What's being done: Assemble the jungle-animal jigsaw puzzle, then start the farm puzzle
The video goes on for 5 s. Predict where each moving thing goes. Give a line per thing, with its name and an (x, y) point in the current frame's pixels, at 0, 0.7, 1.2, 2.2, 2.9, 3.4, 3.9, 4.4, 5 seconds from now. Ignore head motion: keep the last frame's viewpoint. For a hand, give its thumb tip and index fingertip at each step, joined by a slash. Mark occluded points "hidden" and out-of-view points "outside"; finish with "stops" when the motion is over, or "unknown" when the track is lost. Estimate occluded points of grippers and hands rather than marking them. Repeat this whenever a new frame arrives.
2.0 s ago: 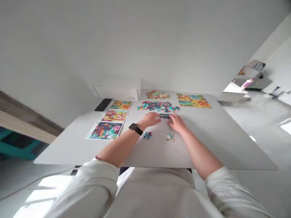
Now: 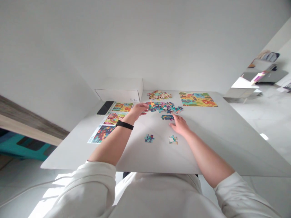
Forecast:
orange and teal puzzle piece: (151, 107) (162, 119) (165, 121) (163, 135) (160, 139) stops
left hand: (151, 106)/(146, 108) (160, 119)/(156, 123) (163, 123)/(160, 125) (162, 131)/(160, 131) (148, 141)/(150, 133) (149, 143)/(151, 135) stops
right hand: (171, 123)/(172, 114) (170, 118)/(168, 120) (169, 119)/(168, 118) (163, 133)/(164, 131) (161, 137)/(161, 134) (159, 136)/(158, 134) (159, 137)/(158, 135) (158, 136)/(159, 133) (158, 143)/(156, 138)

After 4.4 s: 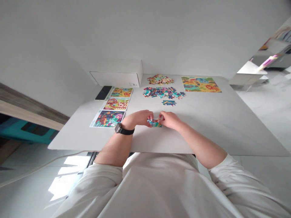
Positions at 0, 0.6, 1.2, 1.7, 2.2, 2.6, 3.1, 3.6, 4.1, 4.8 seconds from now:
purple and green puzzle piece: hidden hidden hidden hidden hidden hidden hidden hidden (145, 89) (158, 87)
left hand: (150, 127)/(152, 120) (150, 127)/(152, 120) (150, 127)/(151, 120) (151, 126)/(153, 120) (151, 126)/(156, 120) (151, 102)/(150, 99) (147, 94)/(143, 90) (147, 94)/(148, 89) (147, 91)/(148, 88) (157, 84)/(158, 84)
right hand: (159, 121)/(159, 118) (158, 128)/(156, 123) (159, 126)/(153, 121) (162, 118)/(161, 119) (164, 117)/(162, 118) (164, 117)/(162, 117) (164, 117)/(163, 118) (169, 101)/(166, 101) (160, 93)/(160, 90) (169, 83)/(166, 87)

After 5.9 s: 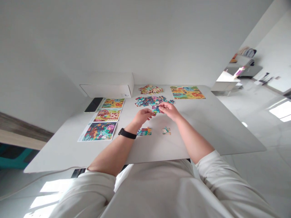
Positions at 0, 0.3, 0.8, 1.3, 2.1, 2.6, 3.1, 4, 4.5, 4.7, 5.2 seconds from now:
purple and green puzzle piece: (156, 110) (157, 110) (157, 111) (178, 116) (178, 121) (177, 122) stops
light blue leaf-patterned puzzle piece: hidden hidden hidden hidden hidden hidden hidden hidden (138, 101) (137, 101) (153, 100)
left hand: (156, 113)/(152, 115) (157, 113)/(155, 116) (157, 115)/(156, 118) (165, 129)/(166, 125) (165, 134)/(167, 130) (165, 133)/(167, 130) (163, 128)/(165, 126) (137, 103)/(134, 101) (139, 105)/(137, 104) (138, 103)/(136, 104) (153, 104)/(149, 107)
right hand: (158, 108)/(159, 107) (158, 109)/(159, 108) (160, 111)/(160, 108) (176, 115)/(178, 113) (176, 122)/(181, 122) (176, 123)/(182, 122) (175, 119)/(180, 119) (167, 111)/(165, 109) (166, 110)/(165, 108) (165, 109)/(165, 108) (164, 103)/(160, 107)

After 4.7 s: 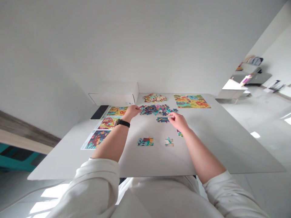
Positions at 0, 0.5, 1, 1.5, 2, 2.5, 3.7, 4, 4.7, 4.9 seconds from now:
light blue leaf-patterned puzzle piece: (141, 109) (157, 110) (160, 118) (150, 116) (149, 116) (147, 119) (142, 140) stops
left hand: (141, 111)/(140, 112) (156, 114)/(152, 117) (161, 121)/(157, 123) (150, 116)/(147, 115) (148, 112)/(146, 116) (146, 115)/(144, 118) (141, 138)/(138, 138) (142, 138)/(138, 138) (141, 145)/(144, 139) (142, 144)/(144, 138)
right hand: (169, 119)/(168, 117) (167, 113)/(164, 117) (162, 118)/(164, 121) (159, 122)/(159, 126) (158, 124)/(157, 127) (155, 138)/(151, 134) (156, 144)/(151, 142) stops

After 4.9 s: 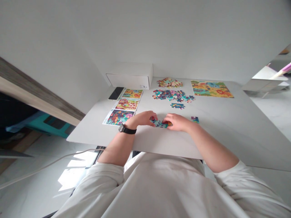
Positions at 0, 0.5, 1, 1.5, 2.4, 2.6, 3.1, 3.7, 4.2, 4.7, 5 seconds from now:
purple, teal and white puzzle piece: hidden hidden hidden hidden hidden (180, 95) (176, 96) (176, 100) (175, 112) (175, 109) (175, 108)
left hand: (154, 126)/(156, 121) (157, 124)/(157, 121) (157, 123)/(156, 121) (159, 108)/(155, 111) (163, 88)/(163, 87) (160, 86)/(160, 85) (156, 83)/(156, 82) (170, 95)/(169, 94) (172, 112)/(170, 112) stops
right hand: (169, 128)/(164, 125) (169, 122)/(166, 118) (176, 120)/(174, 119) (169, 122)/(170, 122) (178, 101)/(175, 99) (180, 96)/(180, 96) (176, 97)/(177, 96) (178, 100)/(180, 99) (175, 110)/(175, 109) (178, 106)/(176, 108) (180, 105)/(178, 107)

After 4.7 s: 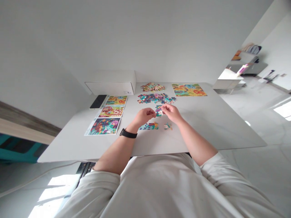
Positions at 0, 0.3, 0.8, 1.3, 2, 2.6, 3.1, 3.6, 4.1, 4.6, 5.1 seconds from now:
purple, teal and white puzzle piece: (159, 111) (159, 110) (160, 113) (162, 123) (163, 126) (163, 126) (161, 125) (161, 125) (162, 126) (163, 126) (166, 127)
left hand: (157, 115)/(155, 115) (157, 114)/(154, 114) (159, 116)/(156, 118) (159, 120)/(158, 122) (160, 124)/(160, 123) (159, 123)/(159, 123) (155, 128)/(157, 121) (154, 131)/(155, 125) (153, 127)/(154, 122) (161, 130)/(165, 127) (165, 129)/(168, 127)
right hand: (161, 108)/(160, 110) (163, 106)/(161, 109) (162, 112)/(162, 113) (162, 121)/(164, 121) (165, 121)/(165, 121) (165, 124)/(164, 121) (162, 129)/(160, 123) (163, 130)/(161, 125) (174, 110)/(173, 109) (177, 120)/(176, 116) (177, 120)/(175, 116)

